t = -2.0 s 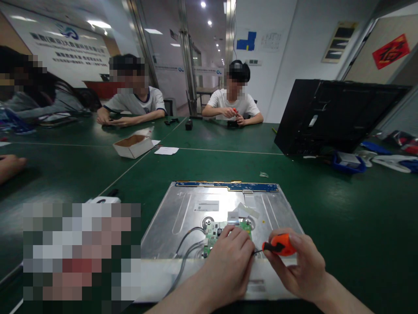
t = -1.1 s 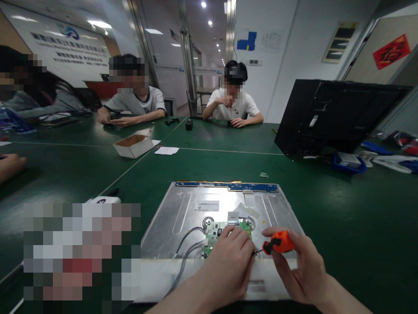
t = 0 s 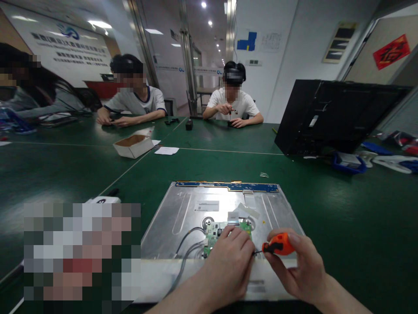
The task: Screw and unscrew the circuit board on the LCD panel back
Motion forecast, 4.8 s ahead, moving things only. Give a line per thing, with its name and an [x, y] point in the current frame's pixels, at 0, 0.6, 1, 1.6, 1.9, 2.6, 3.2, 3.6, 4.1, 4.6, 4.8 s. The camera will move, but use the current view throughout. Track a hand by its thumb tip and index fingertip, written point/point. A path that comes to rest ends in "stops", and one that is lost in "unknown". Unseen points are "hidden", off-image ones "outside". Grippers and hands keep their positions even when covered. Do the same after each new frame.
right hand: [273, 254]/[286, 237] [275, 253]/[284, 239] [276, 253]/[283, 237] [277, 252]/[288, 235] stops

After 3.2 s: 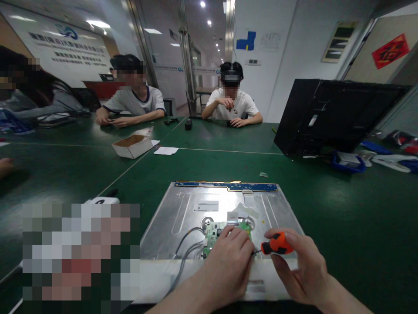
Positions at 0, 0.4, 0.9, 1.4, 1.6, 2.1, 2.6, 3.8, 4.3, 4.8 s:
orange and black screwdriver: [274, 246] [275, 249] [274, 244] [275, 248] [275, 252] [275, 248] [275, 250] [262, 230] [267, 232] [271, 235]
right hand: [280, 255]/[284, 236] [277, 254]/[288, 243] [279, 253]/[286, 236] [280, 257]/[286, 238] [278, 255]/[287, 242] [281, 257]/[289, 240] [277, 253]/[284, 237] [258, 238]/[257, 229] [266, 237]/[270, 233] [266, 242]/[272, 238]

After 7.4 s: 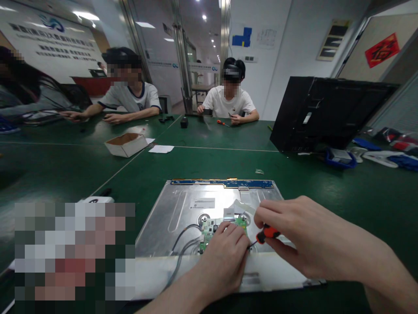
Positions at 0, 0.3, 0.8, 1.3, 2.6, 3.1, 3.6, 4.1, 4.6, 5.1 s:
right hand: [270, 236]/[266, 238] [258, 230]/[273, 236] [260, 233]/[262, 228] [262, 243]/[258, 232] [262, 238]/[262, 228] [266, 238]/[264, 233] [263, 240]/[266, 234] [263, 236]/[269, 232] [264, 232]/[267, 231] [266, 233]/[266, 232]

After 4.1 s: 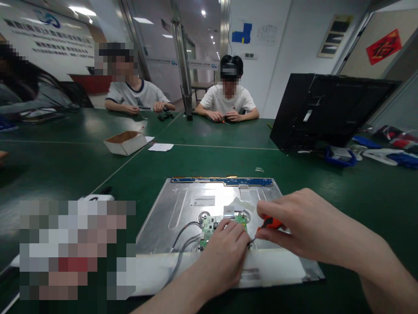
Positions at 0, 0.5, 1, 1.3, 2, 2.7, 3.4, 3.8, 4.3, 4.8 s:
orange and black screwdriver: [268, 224] [267, 224] [265, 227] [265, 224] [265, 225] [266, 224] [263, 225] [262, 231] [264, 232] [265, 228]
right hand: [263, 232]/[269, 229] [264, 229]/[267, 228] [266, 229]/[266, 228] [260, 231]/[261, 226] [267, 232]/[263, 227] [268, 229]/[266, 226] [261, 232]/[260, 225] [265, 239]/[259, 234] [267, 243]/[265, 238] [265, 236]/[268, 234]

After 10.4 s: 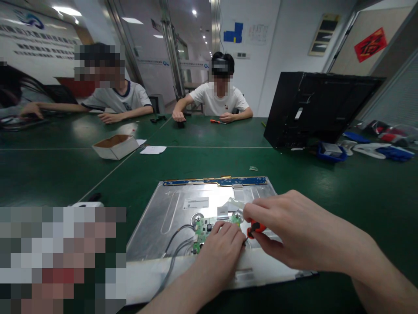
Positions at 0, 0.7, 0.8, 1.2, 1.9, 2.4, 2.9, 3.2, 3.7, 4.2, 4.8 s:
right hand: [263, 233]/[259, 233] [256, 237]/[256, 232] [252, 230]/[258, 230] [257, 238]/[255, 237] [258, 237]/[256, 237] [262, 238]/[258, 239] [257, 236]/[255, 237] stops

